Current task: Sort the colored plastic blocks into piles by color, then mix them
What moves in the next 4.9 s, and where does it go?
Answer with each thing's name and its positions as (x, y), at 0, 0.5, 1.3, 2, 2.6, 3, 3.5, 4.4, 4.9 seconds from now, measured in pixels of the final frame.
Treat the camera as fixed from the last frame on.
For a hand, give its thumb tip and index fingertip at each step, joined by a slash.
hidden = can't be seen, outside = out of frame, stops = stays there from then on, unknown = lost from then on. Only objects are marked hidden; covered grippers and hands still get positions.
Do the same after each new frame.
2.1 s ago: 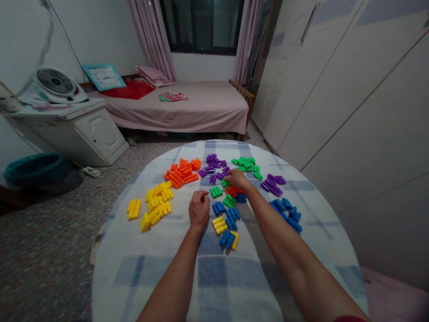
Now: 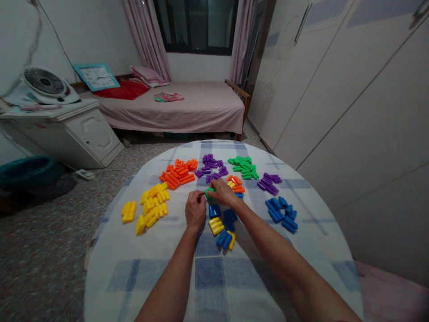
green plastic block: (210, 192) (251, 161) (257, 164) (264, 170) stops
blue plastic block: (238, 198) (238, 198) (238, 198) (238, 198) (238, 198) (238, 198) (238, 198) (233, 201) (231, 209)
small bunch of orange blocks: (237, 184) (237, 184) (237, 184) (238, 187) (235, 181) (237, 181) (240, 183) (247, 192) (247, 192)
right hand: (209, 192)/(209, 189) (246, 161)/(244, 159) (256, 166)/(254, 163) (237, 190)/(240, 188) (238, 190)/(231, 178) (237, 185)/(234, 177) (239, 187)/(237, 177) (232, 205)/(231, 197) (227, 212)/(228, 201)

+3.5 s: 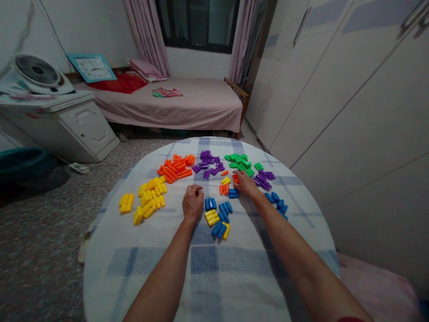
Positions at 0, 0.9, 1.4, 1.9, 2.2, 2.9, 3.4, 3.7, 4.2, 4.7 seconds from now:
blue plastic block: (233, 193) (229, 195) (226, 202) (245, 206) hidden hidden hidden hidden hidden hidden
blue plastic block: (210, 204) (210, 204) (210, 204) (210, 204) (210, 204) (210, 204) (237, 208) (247, 211) (247, 211) hidden
blue plastic block: (219, 230) (219, 230) (219, 230) (219, 230) (219, 230) (219, 230) (219, 230) (215, 240) (216, 244) (241, 211)
small bunch of orange blocks: (236, 179) (242, 187) stops
left hand: (200, 192)/(204, 189) (202, 192)/(204, 190) (202, 192)/(205, 189) (202, 192)/(204, 189) (202, 192)/(204, 189) (201, 191)/(204, 189) (200, 191)/(204, 189) (201, 191)/(204, 189) (201, 192)/(204, 189) (232, 220)/(229, 208)
right hand: (235, 183)/(233, 174) (227, 199)/(227, 192) (223, 205)/(224, 195) (248, 209)/(245, 201) (245, 206)/(241, 197) (215, 201)/(211, 192) (239, 212)/(234, 207) (216, 247)/(211, 230) (217, 245)/(212, 240) (241, 217)/(237, 206)

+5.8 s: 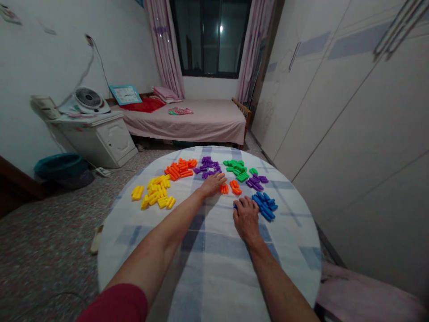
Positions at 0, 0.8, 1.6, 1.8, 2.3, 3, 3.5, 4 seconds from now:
small bunch of orange blocks: (235, 188) (235, 188) (237, 190) (236, 190) (212, 192) (183, 182) stops
left hand: (218, 186)/(227, 181) (180, 197)/(179, 197) (239, 180)/(233, 176) (239, 181)/(234, 178) (214, 190)/(215, 187) (204, 214)/(205, 205) (194, 212)/(195, 206) (195, 211)/(195, 207)
right hand: (236, 209)/(233, 202) (236, 208)/(234, 202) (236, 208)/(234, 202) (236, 207)/(233, 202) (237, 207)/(233, 202) (229, 211)/(225, 206) (226, 214)/(223, 214) (226, 214)/(223, 214)

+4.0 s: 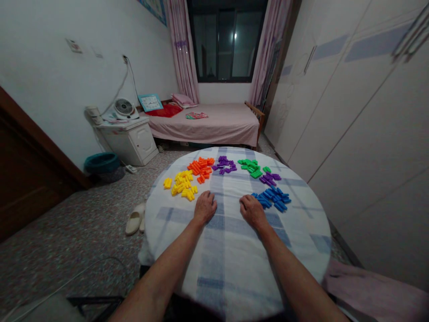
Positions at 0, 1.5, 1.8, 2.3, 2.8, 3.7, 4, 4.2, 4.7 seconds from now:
pile of yellow blocks: (184, 185) hidden (221, 196) (219, 200) stops
pile of blue blocks: (273, 199) (244, 197) (233, 197) (236, 202) stops
small pile of purple blocks: (270, 179) (270, 179) (270, 179) (270, 179) (267, 183) (250, 198) stops
pile of green blocks: (251, 167) (251, 167) (251, 167) (251, 167) (251, 167) (247, 167) (242, 172) (240, 176) (241, 182)
right hand: (242, 203)/(239, 204) (251, 186)/(251, 183) (236, 187)/(237, 182) (255, 180)/(254, 176) (265, 170)/(265, 168) (255, 161)/(255, 160) unknown

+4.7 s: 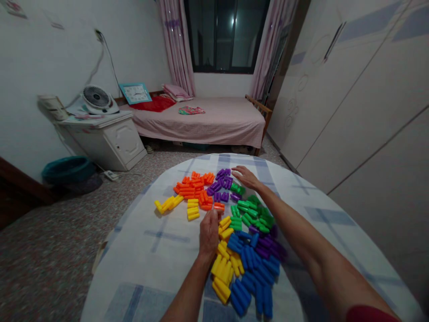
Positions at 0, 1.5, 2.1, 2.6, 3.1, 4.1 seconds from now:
pile of purple blocks: (223, 184) (245, 224) stops
left hand: (215, 210)/(224, 214) (212, 214)/(217, 220) (166, 200)/(166, 200) (195, 213)/(200, 209) (185, 181)/(189, 179) unknown
right hand: (232, 173)/(231, 171) (294, 238)/(285, 229) (289, 239)/(282, 230) (289, 239)/(281, 232) (289, 239)/(281, 234) (288, 239)/(280, 236)

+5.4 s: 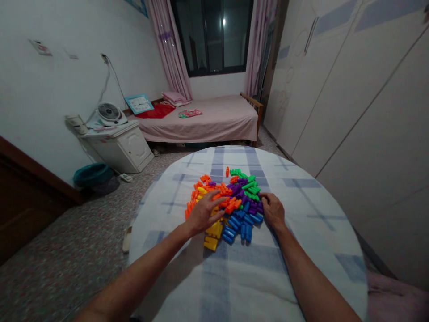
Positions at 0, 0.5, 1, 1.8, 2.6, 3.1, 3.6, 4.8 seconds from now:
pile of yellow blocks: (214, 230) (214, 230) (216, 227) (215, 217) (216, 205) hidden hidden hidden
pile of blue blocks: (241, 224) (241, 224) (244, 236) (242, 230) (239, 202) (244, 209) (252, 225) (233, 214)
pile of green blocks: (247, 183) (245, 183) (246, 181) (242, 188) (238, 180) (237, 184) (231, 186) (234, 180)
pile of purple blocks: (239, 189) (239, 189) (235, 181) (234, 186) (232, 178) (232, 178) hidden hidden
pile of orange blocks: (212, 193) (212, 192) (213, 190) (208, 187) (207, 185) (210, 176) (207, 177) (207, 177)
right hand: (264, 197)/(259, 195) (248, 191)/(250, 194) (234, 189)/(231, 185) (242, 210)/(242, 213) (246, 182)/(247, 174) (236, 180)/(239, 176) (236, 175)/(233, 174) (236, 198)/(238, 181)

